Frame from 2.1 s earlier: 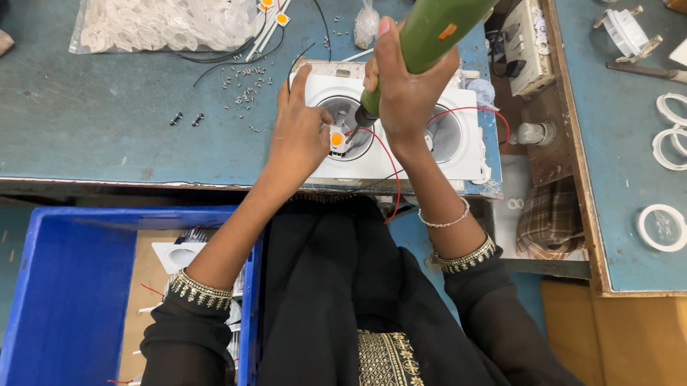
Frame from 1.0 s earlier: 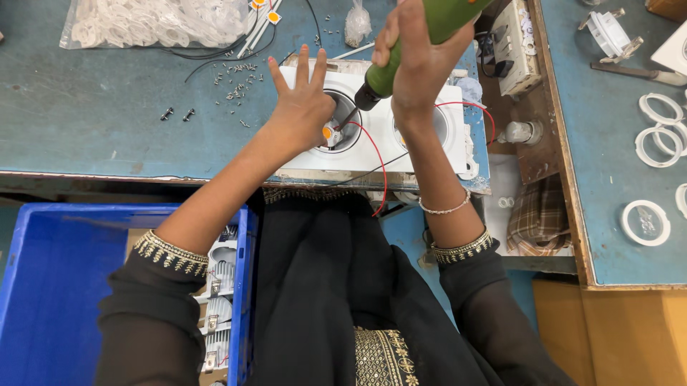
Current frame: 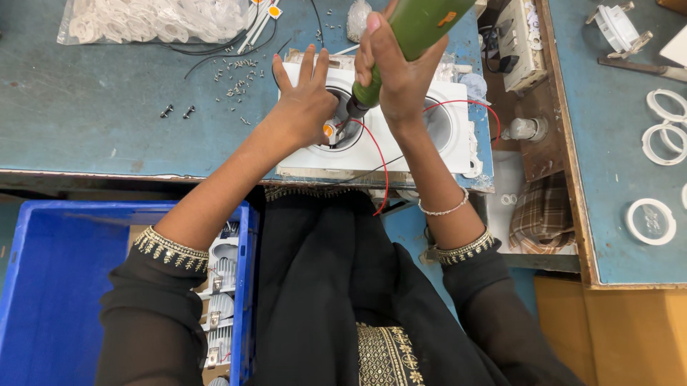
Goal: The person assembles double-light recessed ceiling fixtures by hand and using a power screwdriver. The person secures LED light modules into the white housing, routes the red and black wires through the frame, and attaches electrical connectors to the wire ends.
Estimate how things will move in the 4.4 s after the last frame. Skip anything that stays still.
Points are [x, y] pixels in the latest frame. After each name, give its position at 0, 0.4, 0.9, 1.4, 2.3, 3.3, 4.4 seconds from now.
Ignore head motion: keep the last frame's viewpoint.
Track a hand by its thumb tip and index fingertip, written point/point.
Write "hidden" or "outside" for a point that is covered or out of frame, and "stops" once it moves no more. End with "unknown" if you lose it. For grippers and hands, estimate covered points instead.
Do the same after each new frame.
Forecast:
green power screwdriver: [413, 32] [426, 31] [420, 35] [415, 29] [454, 27] [522, 15] [514, 30]
LED module with red and black wires: [328, 131] [330, 134] [329, 134] [329, 132] [333, 136] [329, 146] [333, 136]
left hand: [323, 142]/[321, 121] [323, 141]/[321, 120] [322, 139]/[320, 119] [321, 142]/[322, 120] [325, 145]/[322, 122] [180, 23]/[221, 17] [325, 149]/[318, 128]
right hand: [374, 19]/[378, 39] outside/[412, 7] [391, 12]/[395, 32] [379, 9]/[386, 36] outside/[447, 5] outside [503, 6]/[481, 31]

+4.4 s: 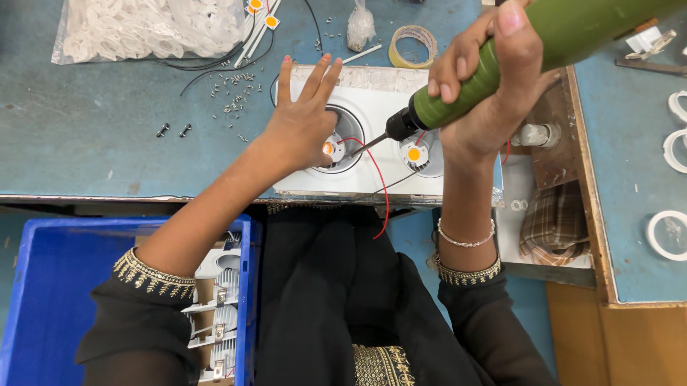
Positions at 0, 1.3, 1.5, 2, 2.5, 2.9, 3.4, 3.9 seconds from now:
green power screwdriver: [531, 45] [498, 37] [498, 37] [506, 41] [509, 48] [520, 51] [548, 54] [561, 55]
left hand: [322, 158]/[315, 136] [331, 167]/[328, 139] [343, 167]/[340, 149] [338, 162]/[334, 157] [341, 164]/[336, 156] [348, 168]/[334, 162] [348, 162]/[338, 154] [341, 160]/[341, 153]
right hand: [519, 19]/[492, 44] [621, 68]/[471, 41] [635, 73]/[473, 31] [658, 76]/[485, 29] [656, 74]/[483, 47] [668, 78]/[500, 45] outside/[547, 35] outside/[559, 39]

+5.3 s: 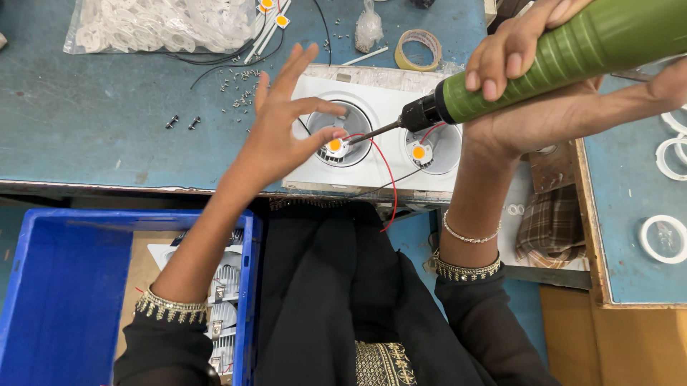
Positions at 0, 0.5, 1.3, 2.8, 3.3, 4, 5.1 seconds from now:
green power screwdriver: [558, 56] [536, 65] [522, 61] [497, 47] [589, 205] [604, 185] [552, 151]
small metal screw: hidden hidden hidden hidden [239, 86] hidden [337, 216]
left hand: [341, 143]/[341, 121] [322, 147]/[321, 135] [329, 151]/[326, 135] [323, 147]/[331, 128] [239, 92]/[233, 87] [300, 190]/[293, 188] [341, 222]/[330, 195]
right hand: outside/[544, 43] [672, 110]/[525, 54] [647, 100]/[503, 57] [608, 68]/[463, 40] outside/[570, 206] outside/[622, 156] outside/[545, 134]

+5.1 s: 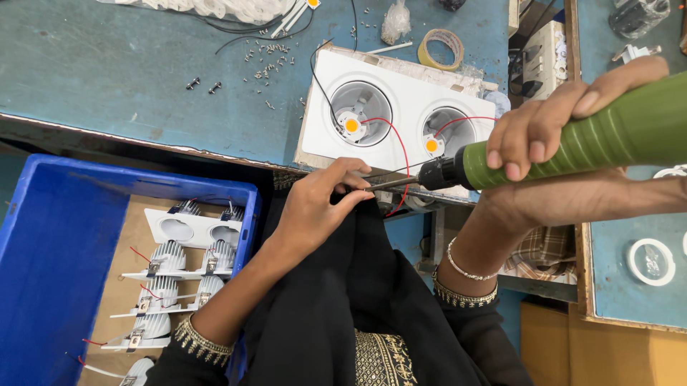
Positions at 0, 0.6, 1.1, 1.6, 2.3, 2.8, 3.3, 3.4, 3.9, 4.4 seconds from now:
green power screwdriver: [590, 139] [489, 45] [456, 39] [428, 40] [401, 37] [489, 48] [478, 45] [479, 43] [449, 54] [598, 93]
white double-light fixture housing: [403, 123] [403, 123] [403, 123] [403, 123] [414, 124] [417, 125] [413, 122] [413, 121] [418, 126] [419, 125]
LED module with red and black wires: [351, 125] [351, 125] [372, 127] [366, 125] stops
left hand: [368, 195]/[363, 167] [348, 117]/[383, 73] [351, 128]/[370, 80] [349, 116]/[331, 77] [347, 124]/[346, 90] [347, 124]/[348, 93] [346, 122]/[344, 90] stops
right hand: outside/[587, 123] [582, 74]/[478, 14] [523, 32]/[444, 21] [483, 17]/[410, 38] [444, 8]/[386, 32] [558, 44]/[473, 31] [540, 47]/[456, 40] [538, 51]/[453, 40] [510, 40]/[431, 52] outside/[594, 95]

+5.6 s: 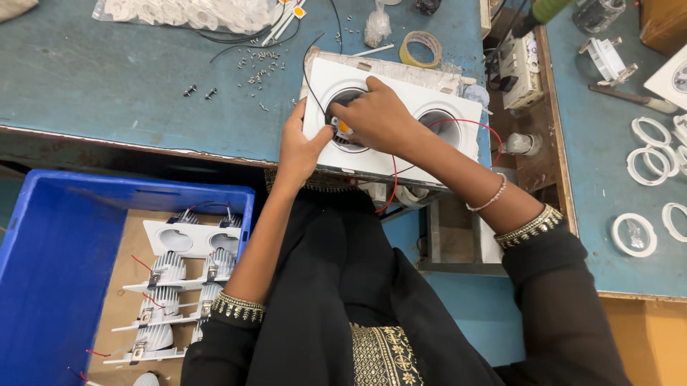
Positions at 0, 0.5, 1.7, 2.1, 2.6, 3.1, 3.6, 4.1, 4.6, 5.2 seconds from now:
white double-light fixture housing: [393, 122] [392, 121] [387, 98] [389, 101] [388, 100] [390, 97] [385, 95] [387, 94] [394, 101] [396, 103]
LED module with red and black wires: [343, 127] [343, 126] [338, 109] [339, 113] stops
left hand: [330, 128]/[323, 96] [330, 127]/[324, 96] [326, 82]/[338, 77] [325, 91]/[329, 95] [328, 91]/[337, 99] [329, 90]/[337, 88] [328, 90]/[335, 86] [324, 82]/[334, 79] [299, 74]/[327, 73] [327, 95]/[332, 94]
right hand: [350, 137]/[341, 114] [354, 133]/[347, 113] [388, 74]/[392, 82] [354, 105]/[353, 101] [370, 82]/[356, 81] [376, 79]/[373, 79] [358, 93]/[362, 90] [350, 106]/[351, 103] [348, 102]/[357, 98] [349, 103]/[356, 98]

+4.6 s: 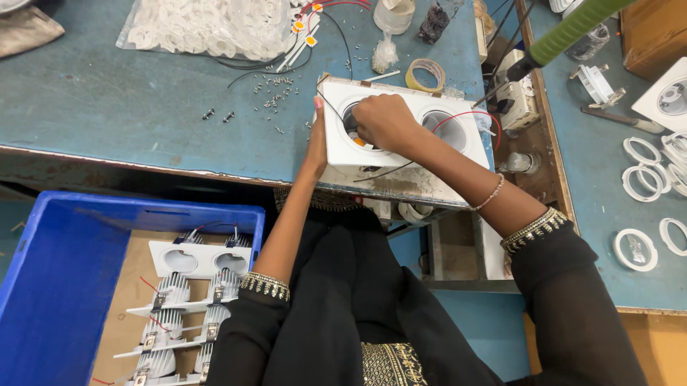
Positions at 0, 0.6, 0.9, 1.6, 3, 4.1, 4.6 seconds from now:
white double-light fixture housing: [406, 129] [407, 130] [404, 131] [407, 130] [390, 136] [384, 141] [384, 142]
LED module with red and black wires: hidden hidden [431, 145] [431, 145] [431, 156] [419, 162] [423, 163]
left hand: [317, 102]/[340, 102] [342, 122]/[346, 121] [342, 120]/[346, 115] [303, 90]/[300, 81] [446, 104]/[420, 110] [412, 110]/[405, 111] [404, 109]/[398, 110]
right hand: [364, 129]/[372, 125] [364, 130]/[371, 126] [366, 129]/[372, 128] [474, 124]/[487, 125] [459, 140]/[461, 147] [421, 143]/[430, 147] [424, 139]/[428, 141]

